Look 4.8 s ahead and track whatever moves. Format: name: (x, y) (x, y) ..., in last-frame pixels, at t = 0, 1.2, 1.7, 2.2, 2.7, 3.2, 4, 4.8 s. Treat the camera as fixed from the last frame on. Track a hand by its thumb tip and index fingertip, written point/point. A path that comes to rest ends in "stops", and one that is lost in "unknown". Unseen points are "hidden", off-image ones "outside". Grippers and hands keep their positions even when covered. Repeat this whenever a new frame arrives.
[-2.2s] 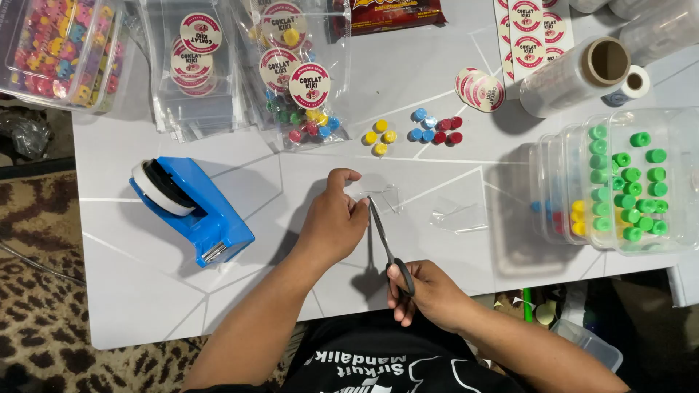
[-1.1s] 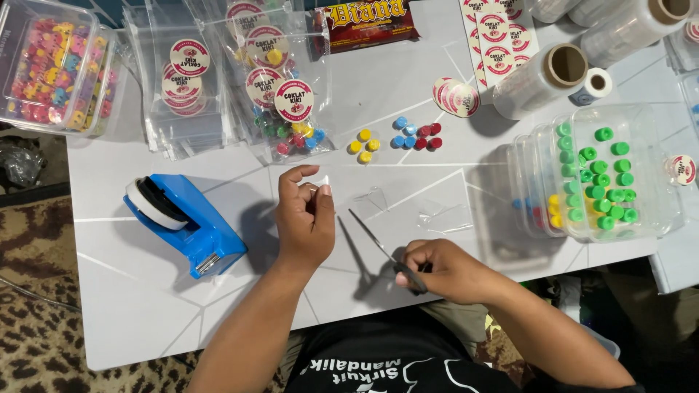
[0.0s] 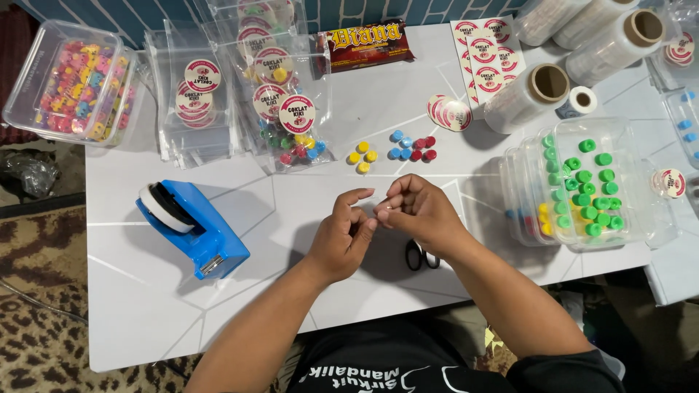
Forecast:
round green candy: hidden hidden (536, 175) (409, 174) (380, 196) (376, 193) (372, 194) (373, 184)
small clear plastic wrapper: (374, 210) (375, 217) (379, 213) (373, 202) (372, 195) (375, 195) (380, 195) (376, 187)
left hand: (370, 220)/(369, 195) (367, 209)/(371, 215) (369, 205)/(373, 212) (364, 195)/(370, 198) (370, 188)/(375, 195) (376, 197)/(381, 196) (370, 194)/(373, 193) (375, 186)/(374, 188)
right hand: (379, 215)/(387, 195) (593, 152)/(594, 137) (548, 177)/(537, 163) (418, 170)/(409, 164) (380, 202)/(395, 194) (381, 198)/(390, 198) (384, 188)/(384, 189) (382, 188)/(381, 187)

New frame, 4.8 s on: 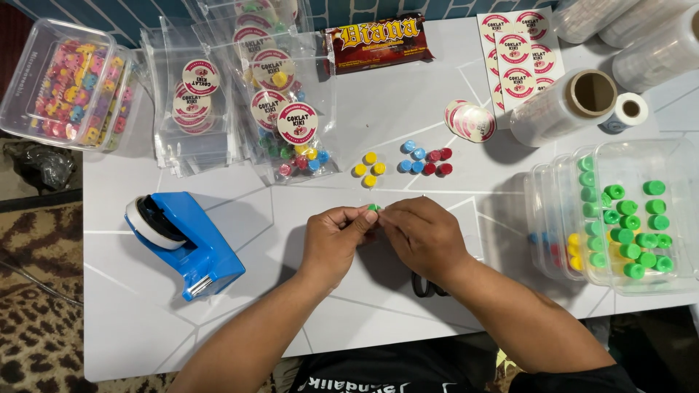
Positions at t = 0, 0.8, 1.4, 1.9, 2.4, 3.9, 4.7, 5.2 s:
round green candy: (374, 209) (371, 212) (381, 214) (387, 208) (386, 210) (390, 218) (369, 210) (377, 211)
small clear plastic wrapper: (377, 212) (376, 213) (381, 216) (383, 212) (383, 216) (389, 219) (374, 213) (379, 214)
left hand: (376, 210)/(375, 211) (365, 209)/(373, 208) (381, 218)/(382, 214) (363, 212)/(372, 194) (380, 223)/(379, 227) (384, 229)/(380, 219) (367, 214)/(369, 210) (377, 215)/(375, 210)
right hand: (382, 215)/(382, 214) (401, 205)/(396, 196) (383, 221)/(381, 207) (391, 217)/(391, 216) (388, 216)/(392, 214) (392, 224)/(397, 227) (389, 219)/(380, 220) (385, 222)/(386, 230)

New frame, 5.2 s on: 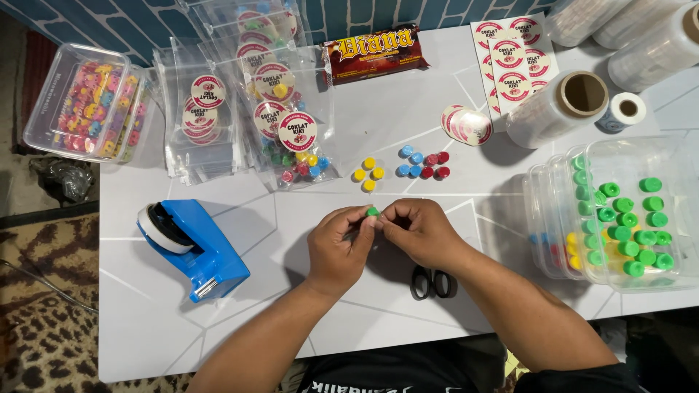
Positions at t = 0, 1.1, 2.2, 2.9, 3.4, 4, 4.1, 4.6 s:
round green candy: (372, 213) (383, 221) (376, 224) (374, 226) (372, 228) (377, 236) stops
left hand: (371, 216)/(369, 211) (387, 229)/(381, 217) (380, 228)/(380, 232) (376, 219)/(377, 235) (377, 210)/(378, 232) (379, 237)/(385, 218) (378, 238)/(383, 222) (384, 236)/(382, 224)
right hand: (380, 223)/(382, 232) (393, 222)/(383, 228) (384, 224)/(382, 223) (382, 220)/(375, 221) (377, 226)/(374, 222) (378, 232)/(384, 246) stops

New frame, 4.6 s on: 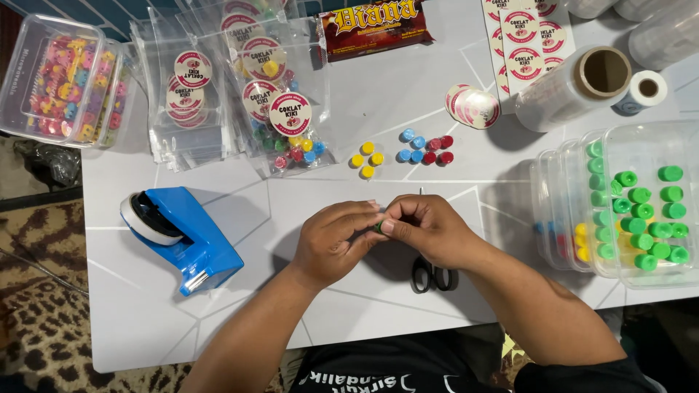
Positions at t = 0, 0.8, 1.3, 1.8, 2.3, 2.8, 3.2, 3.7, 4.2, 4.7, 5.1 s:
left hand: (384, 229)/(383, 217) (390, 239)/(392, 216) (385, 233)/(390, 216) (376, 229)/(376, 216) (380, 230)/(378, 213) (384, 234)/(385, 213) (377, 226)/(374, 209) (382, 227)/(383, 215) (367, 217)/(370, 224) (354, 202)/(374, 226) (373, 230)/(359, 202)
right hand: (383, 226)/(386, 237) (381, 230)/(387, 242) (382, 230)/(388, 238) (375, 228)/(376, 234) (375, 223)/(378, 236) (379, 226)/(383, 240) (377, 219)/(378, 232) (384, 216)/(391, 236) (395, 211)/(388, 208) (381, 226)/(378, 211) (383, 224)/(378, 218)

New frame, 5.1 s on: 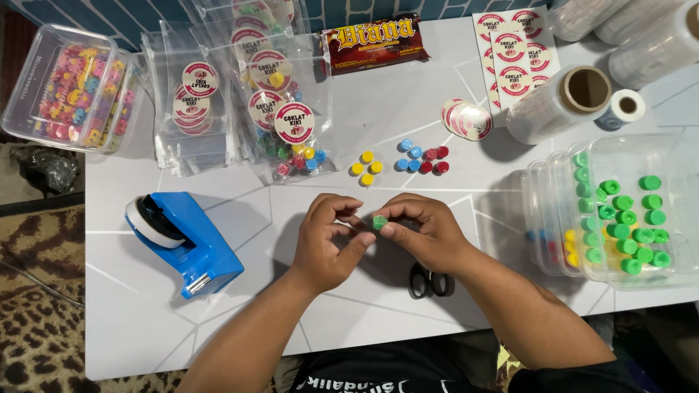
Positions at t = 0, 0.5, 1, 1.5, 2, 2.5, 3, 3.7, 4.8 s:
round green candy: (379, 223) (374, 226) (374, 231) (370, 234) (375, 240) (376, 225) (387, 186) stops
small clear plastic wrapper: (379, 223) (373, 228) (369, 236) (365, 239) (371, 244) (373, 229) hidden hidden hidden
left hand: (372, 232)/(359, 205) (376, 232)/(372, 216) (371, 244)/(366, 225) (371, 247)/(366, 232) (371, 251)/(373, 237) (362, 232)/(365, 227) (319, 210)/(323, 190) (322, 218)/(323, 201) (367, 226)/(358, 244)
right hand: (381, 226)/(377, 221) (382, 217)/(382, 240) (374, 229)/(382, 240) (370, 231)/(379, 245) (371, 239)/(380, 253) (370, 242)/(372, 223) (388, 198)/(382, 182) (386, 218)/(386, 209) (387, 213)/(392, 218)

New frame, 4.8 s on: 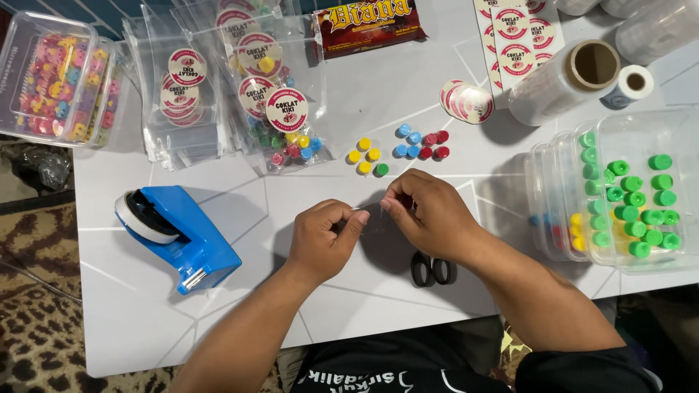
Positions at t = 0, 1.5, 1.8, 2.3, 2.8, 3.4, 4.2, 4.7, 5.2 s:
round green candy: hidden hidden hidden (502, 211) (386, 188) (365, 211) (365, 210) (363, 205) (360, 200)
small clear plastic wrapper: (370, 211) (370, 235) (370, 237) (375, 229) (363, 220) (359, 209) (369, 201) stops
left hand: (366, 211)/(357, 231) (363, 215)/(371, 223) (363, 217)/(372, 224) (361, 216)/(370, 222) (356, 208)/(368, 215) (359, 202)/(369, 209) (365, 213)/(366, 205) (363, 210)/(364, 204) (366, 202)/(366, 199)
right hand: (386, 197)/(391, 203) (691, 173)/(643, 160) (637, 186)/(611, 162) (519, 215)/(495, 191) (391, 196)/(387, 177) (371, 214)/(370, 203) (378, 202)/(373, 195) (369, 206)/(370, 206) (367, 210)/(367, 208)

